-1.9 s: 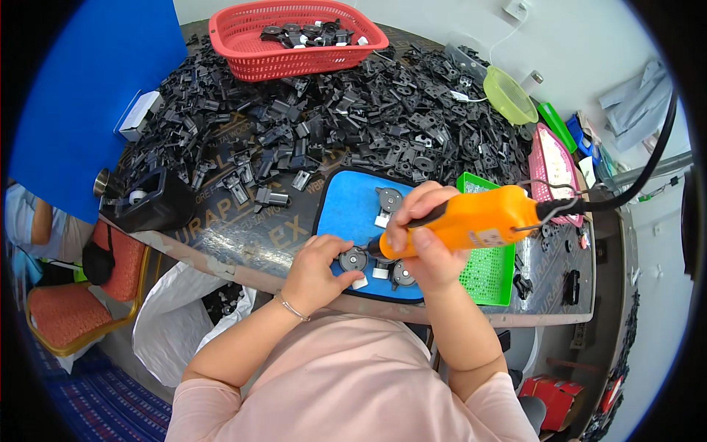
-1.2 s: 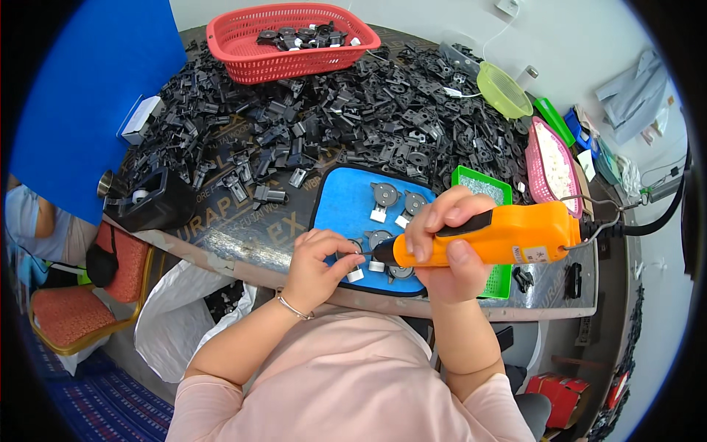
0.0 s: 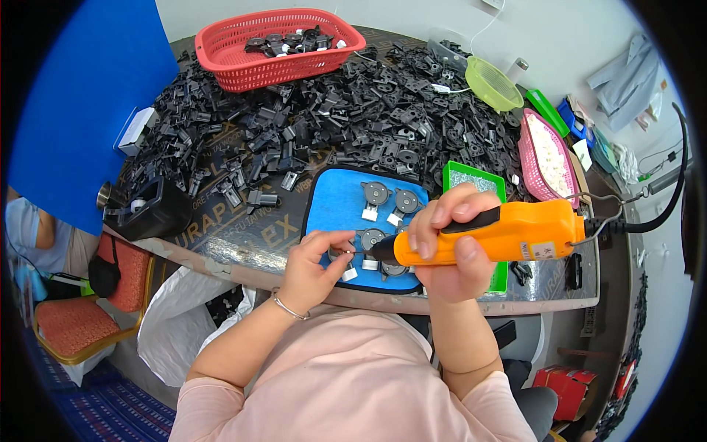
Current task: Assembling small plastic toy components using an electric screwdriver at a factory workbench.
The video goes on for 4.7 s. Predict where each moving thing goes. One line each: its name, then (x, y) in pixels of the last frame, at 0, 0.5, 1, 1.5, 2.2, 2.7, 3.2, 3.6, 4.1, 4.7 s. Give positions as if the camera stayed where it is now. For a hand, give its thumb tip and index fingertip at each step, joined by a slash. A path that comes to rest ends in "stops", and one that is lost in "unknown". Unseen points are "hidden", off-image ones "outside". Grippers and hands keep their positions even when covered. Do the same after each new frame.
orange electric screwdriver: (494, 234) (487, 235) (449, 213) (431, 208) (424, 204) (550, 222) (541, 218) (549, 216) (457, 216) (444, 212)
round black assembly with white cap: (341, 254) (341, 254) (341, 254) (342, 254) (342, 253) (356, 263) (366, 255) stops
left hand: (349, 257)/(353, 236) (350, 258)/(357, 237) (350, 265)/(339, 225) (348, 272)/(339, 244) (350, 271)/(339, 243) (357, 280)/(355, 250) (366, 272)/(363, 242) (369, 271)/(365, 240) (375, 274)/(370, 242) (378, 274)/(372, 247)
right hand: (468, 246)/(460, 212) (452, 247)/(449, 214) (397, 223)/(404, 200) (365, 223)/(375, 201) (361, 226)/(367, 206) (530, 209)/(542, 202) (515, 205)/(524, 198) (520, 204)/(531, 195) (400, 224)/(409, 206) (385, 232)/(393, 209)

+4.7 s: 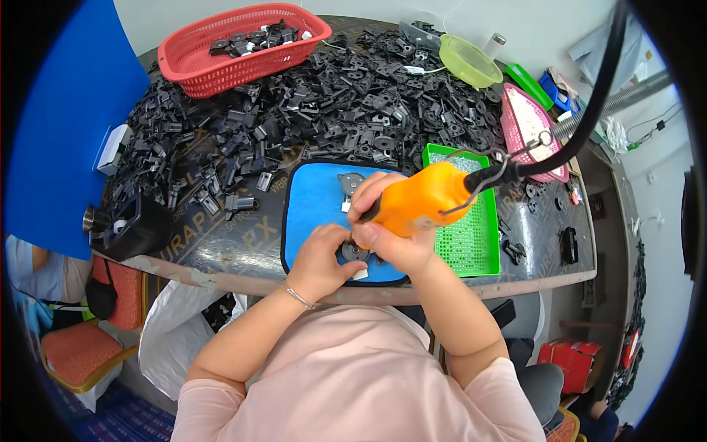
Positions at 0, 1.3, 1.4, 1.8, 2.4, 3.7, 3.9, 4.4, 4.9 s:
orange electric screwdriver: (420, 201) (552, 215) (549, 213) (583, 215) (421, 216) (586, 203) (583, 209) (627, 205) (627, 205)
bunch of round black assemblies: (390, 217) (390, 217) (390, 217) (390, 217) (390, 217) (390, 217) (390, 217) (381, 218) (381, 231)
left hand: (363, 267)/(354, 241) (353, 269)/(346, 237) (352, 269)/(347, 237) (358, 268)/(351, 237) (360, 267)/(353, 235) (415, 295)/(438, 262) (382, 291)/(395, 252) (365, 253)/(377, 172) (373, 258)/(382, 206)
right hand: (359, 229)/(365, 204) (498, 213)/(508, 201) (500, 209)/(509, 197) (452, 234)/(457, 207) (364, 245)/(375, 225) (559, 184)/(571, 182) (562, 202)/(578, 199) (405, 263)/(394, 192) (400, 252)/(378, 197)

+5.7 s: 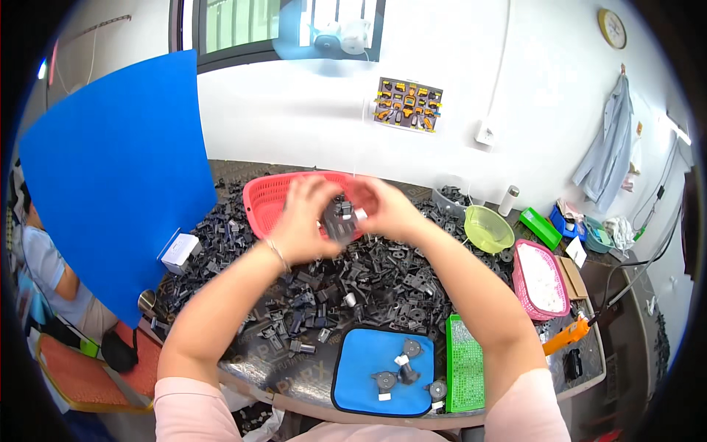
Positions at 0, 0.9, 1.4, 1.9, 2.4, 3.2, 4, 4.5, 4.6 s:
bunch of round black assemblies: (342, 218) (315, 210) (315, 210) (315, 210) (315, 210) (315, 210) hidden hidden hidden
small bunch of round black assemblies: (400, 370) (400, 370) (395, 371) (396, 367) (386, 368) (343, 202) (313, 211) stops
handful of black plastic brackets: hidden hidden hidden hidden hidden hidden (326, 298) (310, 286) (317, 287)
left hand: (340, 243)/(339, 187) (336, 317)/(341, 296) (338, 307)/(342, 299) (372, 368)/(379, 344) (380, 382)/(381, 357) (299, 345)/(283, 319) (339, 313)/(323, 284) (316, 295)/(314, 278) (325, 298)/(324, 278)
right hand: (356, 228)/(346, 182) (408, 387)/(402, 342) (407, 382)/(396, 343) (437, 400)/(428, 379) (390, 388)/(388, 354) (338, 186)/(352, 184) (409, 330)/(418, 294) (410, 329)/(411, 314) (421, 327)/(422, 312)

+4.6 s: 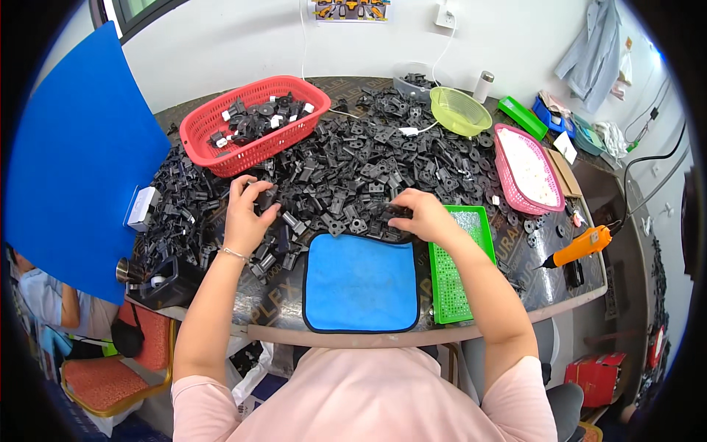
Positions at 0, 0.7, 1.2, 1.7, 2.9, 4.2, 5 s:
green perforated screw tray: (460, 265) (460, 265) (460, 265) (460, 265) (460, 265) (478, 241) (485, 225)
handful of black plastic brackets: (265, 200) (347, 285) (353, 284) (344, 286) stops
black plastic bracket: hidden hidden hidden (314, 273) (352, 290) (384, 326) (344, 294)
flat black plastic plate: hidden (396, 268) (396, 268) (395, 267) (354, 291) hidden hidden
left hand: (278, 210)/(271, 188) (319, 271)/(312, 252) (355, 280)/(349, 261) (300, 267)/(303, 263) (334, 283)/(346, 273) (378, 331)/(386, 319) (340, 301)/(341, 288)
right hand: (394, 226)/(391, 209) (390, 330)/(389, 313) (383, 312)/(386, 294) (395, 286)/(398, 266) (369, 284)/(375, 280) (484, 297)/(482, 291) (454, 253)/(459, 233)

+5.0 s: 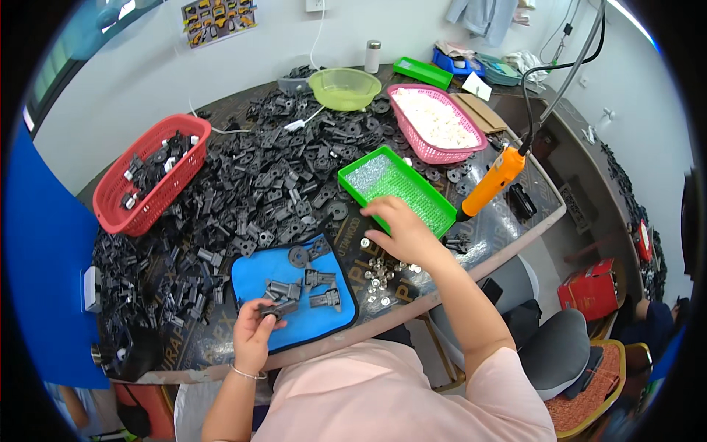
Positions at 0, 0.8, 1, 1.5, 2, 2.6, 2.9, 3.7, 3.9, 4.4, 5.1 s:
black plastic bracket: (276, 311) (240, 320) (238, 315) (236, 319) (236, 321) (235, 328) (236, 329) (296, 340) (285, 332) (265, 320) (285, 317)
handful of white plastic caps: hidden hidden hidden (429, 135) (389, 137) (301, 275) (314, 267) stops
left hand: (274, 318)/(272, 305) (244, 342)/(238, 330) (242, 339)/(235, 327) (240, 338)/(233, 328) (243, 337)/(237, 325) (243, 340)/(237, 329) (244, 340)/(238, 328) (305, 349)/(306, 336) (291, 339)/(291, 325) (268, 323)/(266, 310) (287, 321)/(286, 304)
right hand: (372, 232)/(369, 211) (422, 141)/(428, 121) (425, 140)/(425, 121) (425, 146)/(429, 131) (391, 138)/(390, 131) (334, 244)/(327, 234) (340, 246)/(341, 239) (290, 280)/(271, 259) (289, 289)/(267, 276) (374, 241)/(366, 235) (314, 313)/(299, 292)

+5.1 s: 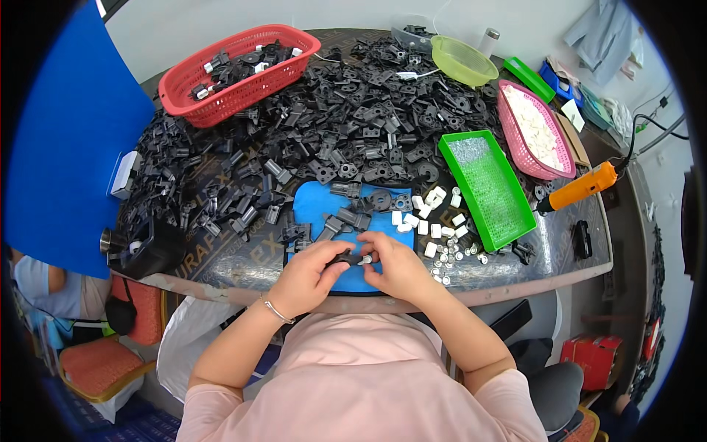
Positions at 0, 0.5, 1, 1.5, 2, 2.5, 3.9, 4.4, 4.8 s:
black plastic bracket: (329, 229) (329, 229) (329, 229) (322, 236) (315, 243) (322, 240) (342, 247) (345, 249) (341, 243)
flat black plastic plate: hidden hidden hidden hidden (362, 208) (416, 178) (345, 246) (351, 248) (344, 241)
left hand: (343, 264)/(350, 246) (366, 273)/(374, 262) (347, 267)/(342, 256) (350, 261)/(352, 234) (306, 239)/(307, 226) (310, 238)/(317, 227) (321, 238)/(337, 229) (338, 257)/(341, 239) (331, 248)/(334, 228)
right hand: (368, 267)/(362, 238) (370, 274)/(365, 234) (379, 245)/(374, 219) (355, 262)/(356, 240) (373, 211)/(372, 195) (418, 181)/(412, 170) (361, 239)/(365, 227) (365, 253)/(365, 242) (430, 215)/(424, 208)

